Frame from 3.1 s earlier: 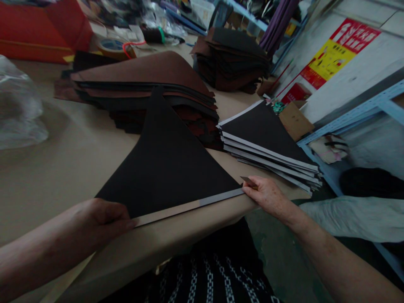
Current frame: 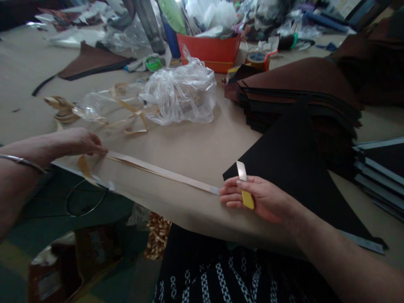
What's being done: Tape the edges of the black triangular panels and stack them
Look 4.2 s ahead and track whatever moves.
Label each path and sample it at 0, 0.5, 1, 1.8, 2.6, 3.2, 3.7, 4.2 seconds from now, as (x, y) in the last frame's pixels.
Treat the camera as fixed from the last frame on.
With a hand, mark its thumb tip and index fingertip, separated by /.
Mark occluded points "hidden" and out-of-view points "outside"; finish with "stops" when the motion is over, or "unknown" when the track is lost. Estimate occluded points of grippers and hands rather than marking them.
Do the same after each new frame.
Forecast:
black triangular panel: (297, 173) (297, 173) (297, 173) (297, 173) (281, 168) (291, 211) (284, 234) (287, 236)
long tape strip with tan backing: (136, 162) (116, 161) (121, 166) (124, 177) (159, 182) (142, 190) (154, 199) (183, 207)
yellow-handled blade: (245, 186) (259, 197) (236, 211) (236, 212) (337, 176) (340, 223) (365, 283) (330, 214)
left hand: (112, 150)/(98, 154) (192, 174)/(192, 171) (205, 187)/(200, 186) (235, 222)/(222, 233) (240, 204)/(232, 210) (238, 218)/(230, 227) (241, 220)/(226, 228) (274, 227)/(263, 238)
right hand: (234, 182)/(227, 188) (252, 190)/(247, 198) (233, 201)/(228, 184) (234, 205)/(227, 183) (326, 183)/(328, 183) (341, 240)/(358, 253) (367, 300)/outside (310, 226)/(306, 228)

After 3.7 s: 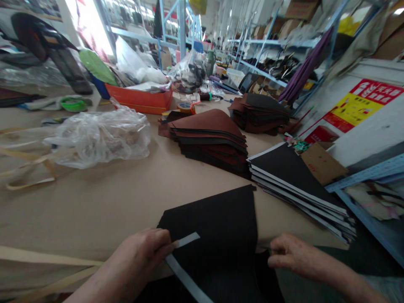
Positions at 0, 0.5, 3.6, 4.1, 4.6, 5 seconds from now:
long tape strip with tan backing: (57, 260) (87, 248) hidden (43, 257) (32, 253) outside
yellow-handled blade: (268, 250) (231, 208) hidden (188, 214) (177, 202) (174, 224)
left hand: (175, 243)/(163, 260) (200, 235)/(192, 249) unknown
right hand: (271, 262)/(283, 266) (220, 222)/(223, 226) unknown

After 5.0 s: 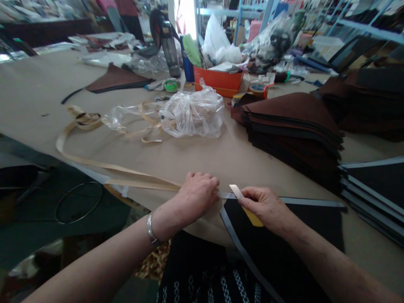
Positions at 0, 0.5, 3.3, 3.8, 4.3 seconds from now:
black triangular panel with brown back: (290, 108) (290, 108) (297, 100) outside (314, 188)
long tape strip with tan backing: (136, 174) (136, 171) (206, 176) (166, 185) hidden
yellow-handled blade: (245, 205) (235, 213) (331, 118) (333, 111) (335, 96)
left hand: (216, 193)/(215, 191) (214, 191)/(208, 194) (211, 179)/(211, 182) (217, 179)/(212, 183) unknown
right hand: (237, 200)/(236, 206) (231, 205)/(228, 188) (326, 122)/(318, 120) outside (344, 93)/(336, 100)

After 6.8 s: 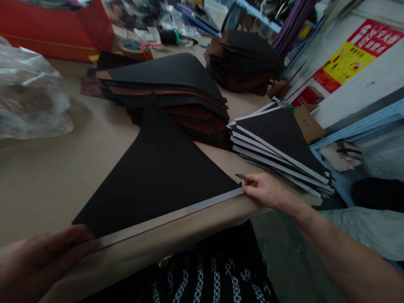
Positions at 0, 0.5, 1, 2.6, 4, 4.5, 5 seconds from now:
long tape strip with tan backing: (145, 226) (144, 226) (132, 232) outside hidden hidden hidden
yellow-handled blade: (246, 179) (246, 183) (221, 188) (186, 199) (102, 264) (105, 262) (164, 205)
right hand: (247, 188)/(245, 192) (245, 188)/(245, 187) (223, 196)/(220, 199) (178, 213)/(181, 214) (90, 270)/(88, 233) (100, 265)/(89, 238) (149, 212)/(154, 200)

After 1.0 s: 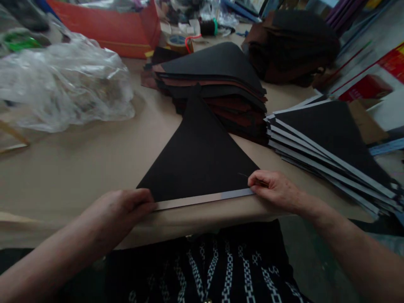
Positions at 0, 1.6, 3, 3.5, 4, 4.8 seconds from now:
black triangular panel with brown back: (197, 156) (197, 156) (197, 156) (197, 156) (197, 156) (210, 209)
long tape strip with tan backing: (177, 203) (36, 230) outside outside outside outside
yellow-handled blade: (254, 179) (224, 183) (156, 223) (156, 222) (206, 185) (254, 237)
left hand: (154, 205)/(145, 220) outside (128, 215)/(122, 221) (128, 218)/(121, 229) (107, 228)/(99, 243) (152, 215)/(150, 225)
right hand: (255, 188)/(252, 190) (217, 195)/(217, 196) (148, 224)/(145, 197) (153, 223)/(145, 201) (195, 188)/(196, 180) (258, 249)/(261, 254)

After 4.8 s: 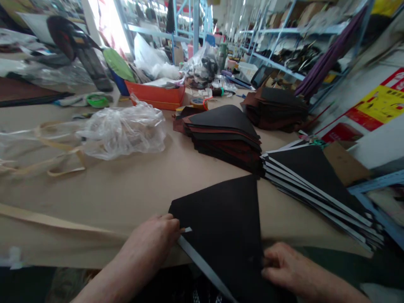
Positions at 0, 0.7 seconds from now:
long tape strip with tan backing: (69, 224) (79, 232)
yellow-handled blade: (262, 260) (251, 201)
left hand: (177, 230)/(173, 241) (202, 228)/(196, 236)
right hand: (267, 272)/(270, 278) (253, 210)/(246, 202)

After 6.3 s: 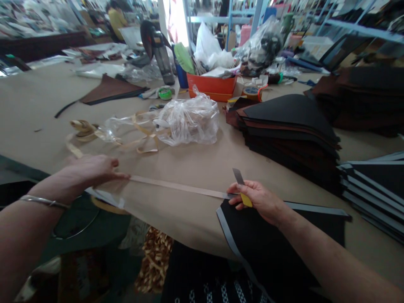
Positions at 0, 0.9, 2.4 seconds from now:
black triangular panel with brown back: (284, 248) (284, 248) (265, 228)
long tape strip with tan backing: (158, 183) (136, 180) hidden
yellow-handled blade: (242, 188) (231, 212) (366, 273)
right hand: (236, 184)/(232, 189) (229, 206)/(225, 191) (341, 271)/(324, 260)

